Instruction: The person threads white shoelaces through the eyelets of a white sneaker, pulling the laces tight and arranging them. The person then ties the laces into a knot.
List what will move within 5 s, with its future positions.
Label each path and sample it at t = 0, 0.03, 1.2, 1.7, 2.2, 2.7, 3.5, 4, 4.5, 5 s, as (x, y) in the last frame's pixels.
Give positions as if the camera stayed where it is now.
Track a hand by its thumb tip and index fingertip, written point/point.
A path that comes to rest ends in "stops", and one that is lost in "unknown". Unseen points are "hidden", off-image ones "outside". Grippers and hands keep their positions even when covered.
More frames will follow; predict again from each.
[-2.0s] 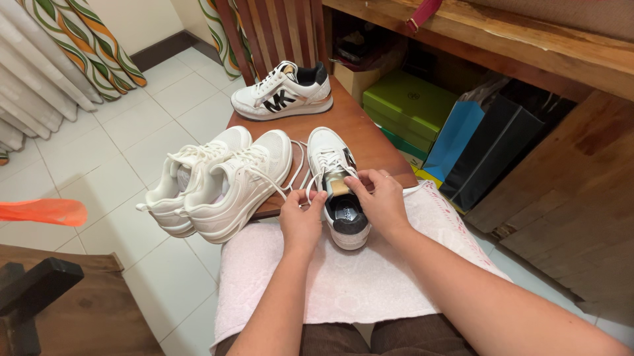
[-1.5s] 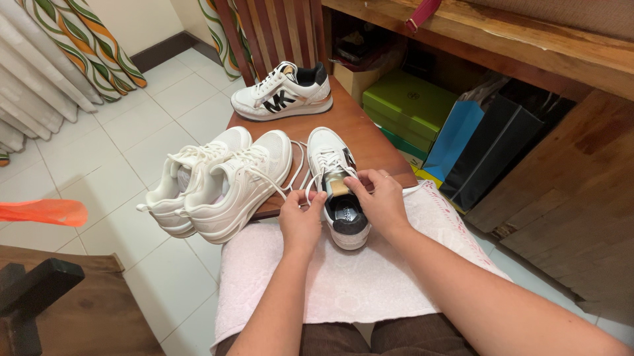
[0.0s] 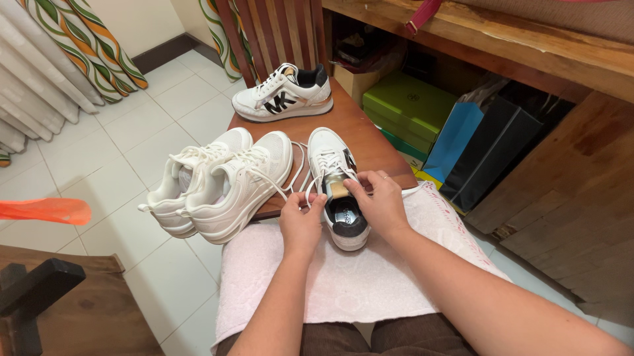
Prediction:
white sneaker with black MK logo: (338, 187) (338, 187) (336, 186) (336, 186) (336, 187) (337, 187) (336, 184) (234, 156) (195, 143) (246, 155)
white shoelace: (332, 165) (332, 165) (330, 164) (330, 164) (330, 165) (331, 166) (330, 162) (243, 129) (269, 141) (316, 142)
left hand: (323, 196)/(317, 202) (323, 196)/(317, 202) (322, 196)/(315, 201) (322, 196)/(316, 201) (323, 197)/(316, 202) (323, 199)/(317, 203) (319, 187)/(316, 194) (184, 211)/(273, 134) (199, 239)/(242, 133) (295, 219)/(283, 168)
right hand: (347, 182)/(356, 180) (347, 182)/(356, 181) (346, 182)/(355, 179) (346, 183)/(355, 179) (346, 184)/(355, 180) (346, 184)/(356, 182) (350, 177)/(357, 174) (318, 169)/(328, 139) (358, 167)/(354, 137) (423, 132)/(451, 98)

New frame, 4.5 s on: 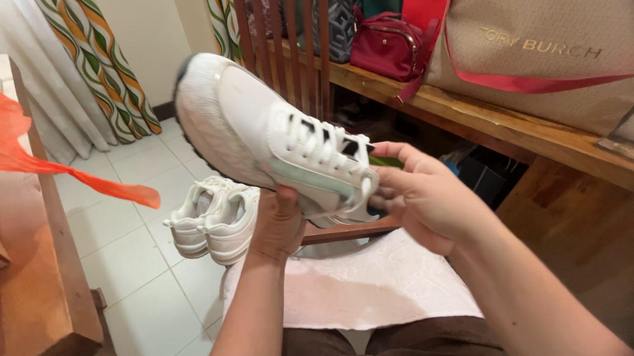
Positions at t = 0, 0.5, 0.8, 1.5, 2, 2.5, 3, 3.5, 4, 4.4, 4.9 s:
white sneaker with black MK logo: (277, 143) (305, 155) (305, 155) (301, 161) (298, 177) stops
white shoelace: (322, 146) (350, 150) (353, 153) (346, 162) (338, 176) stops
left hand: (282, 193)/(298, 146) (329, 205)/(321, 173) (323, 206)/(316, 177) (314, 206)/(312, 180) (309, 210)/(309, 189) (307, 213)/(306, 191) stops
right hand: (376, 165)/(372, 151) (415, 141)/(430, 125) (423, 139)/(439, 125) (410, 142)/(395, 126) (396, 160)/(386, 142) (399, 161)/(399, 151) (397, 163)/(402, 158) stops

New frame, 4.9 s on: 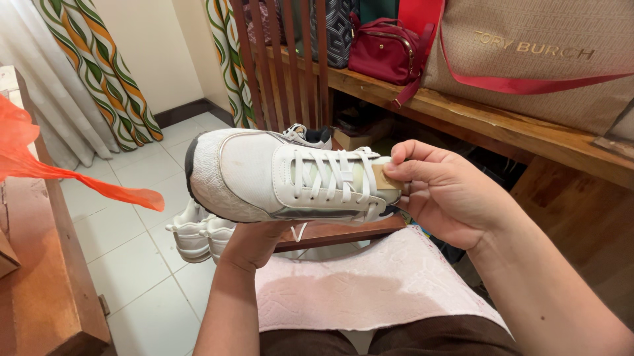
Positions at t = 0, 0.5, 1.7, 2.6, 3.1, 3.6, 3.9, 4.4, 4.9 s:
white sneaker with black MK logo: (292, 176) (292, 177) (349, 203) (345, 209) stops
white shoelace: (333, 176) (331, 175) (342, 183) (341, 188) (343, 189) (335, 189) (356, 195) (341, 189) (336, 191)
left hand: (304, 213)/(302, 189) (305, 211)/(304, 185) (351, 210)/(337, 182) (333, 224)/(326, 196) (334, 230)/(318, 197) (337, 228)/(314, 195) (335, 227)/(309, 196) (339, 192)/(333, 178) (307, 189)/(299, 191)
right hand: (392, 163)/(398, 161) (392, 162)/(398, 160) (362, 187)/(359, 183) (349, 195)/(347, 187) (357, 194)/(354, 184) (341, 202)/(344, 202) (390, 180)/(393, 177) (348, 197)/(356, 195) (356, 198)/(359, 188)

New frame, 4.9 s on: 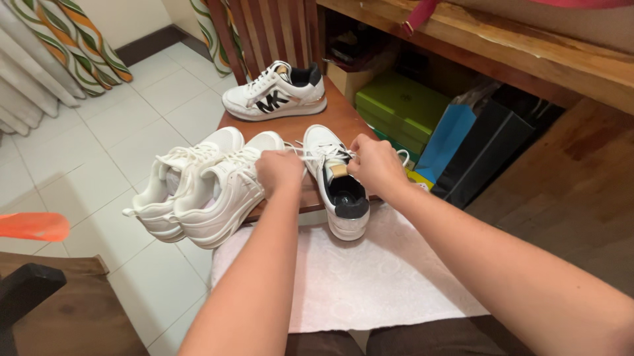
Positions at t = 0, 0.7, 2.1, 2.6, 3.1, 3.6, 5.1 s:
white sneaker with black MK logo: (336, 178) (342, 176) (344, 168) (348, 169) (349, 168) (350, 169) (356, 174)
white shoelace: (327, 153) (331, 149) (344, 152) (332, 154) (351, 151) (353, 155) (358, 158)
left hand: (290, 151)/(281, 154) (261, 141)/(259, 152) (324, 171)/(321, 165) (331, 172)/(327, 166) (328, 170)/(325, 168) (327, 173)/(325, 171) (332, 173)/(331, 165)
right hand: (352, 163)/(356, 149) (355, 165)/(361, 148) (369, 154)/(369, 159) (352, 154)/(350, 149) (363, 153)/(365, 159) (363, 157)/(365, 163) (356, 160)/(372, 167)

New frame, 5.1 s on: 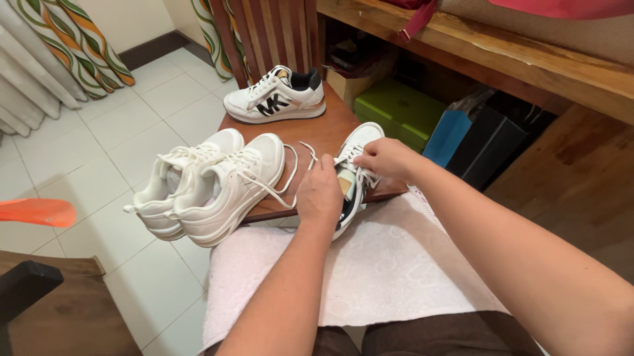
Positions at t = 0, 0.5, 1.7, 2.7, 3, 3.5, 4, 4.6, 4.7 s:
white shoelace: (357, 160) (371, 166) (343, 159) (350, 153) (361, 164) (364, 165) (373, 163) (362, 163) (348, 154)
right hand: (354, 163)/(370, 169) (416, 169)/(424, 174) (343, 167)/(348, 165) (349, 184)/(354, 181) (367, 149)/(367, 146) (377, 159)/(380, 166) (426, 146)/(431, 147) (371, 153)/(373, 147) (349, 168)/(353, 162)

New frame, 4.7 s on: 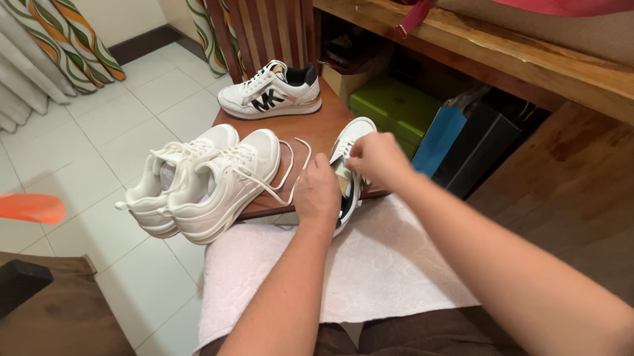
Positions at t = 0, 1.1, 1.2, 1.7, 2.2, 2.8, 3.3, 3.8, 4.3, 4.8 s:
white sneaker with black MK logo: (350, 172) (348, 177) (347, 180) (348, 187) (350, 184) (351, 186) (354, 186) (353, 185) stops
white shoelace: (349, 150) (365, 172) (364, 172) (359, 178) (366, 175) (368, 180) (367, 174) (367, 176) (368, 174) (367, 167)
left hand: (326, 171)/(324, 168) (323, 181)/(323, 172) (321, 174)/(323, 170) (320, 173)/(313, 145) (345, 180)/(347, 173) (349, 188)/(350, 175) stops
right hand: (349, 164)/(353, 158) (348, 168)/(350, 165) (346, 164)/(347, 162) (351, 149)/(353, 144) (355, 146)/(356, 139) (358, 155)/(367, 156) (370, 145)/(371, 149) (364, 155)/(367, 156) (370, 156)/(368, 155) (373, 120)/(372, 123)

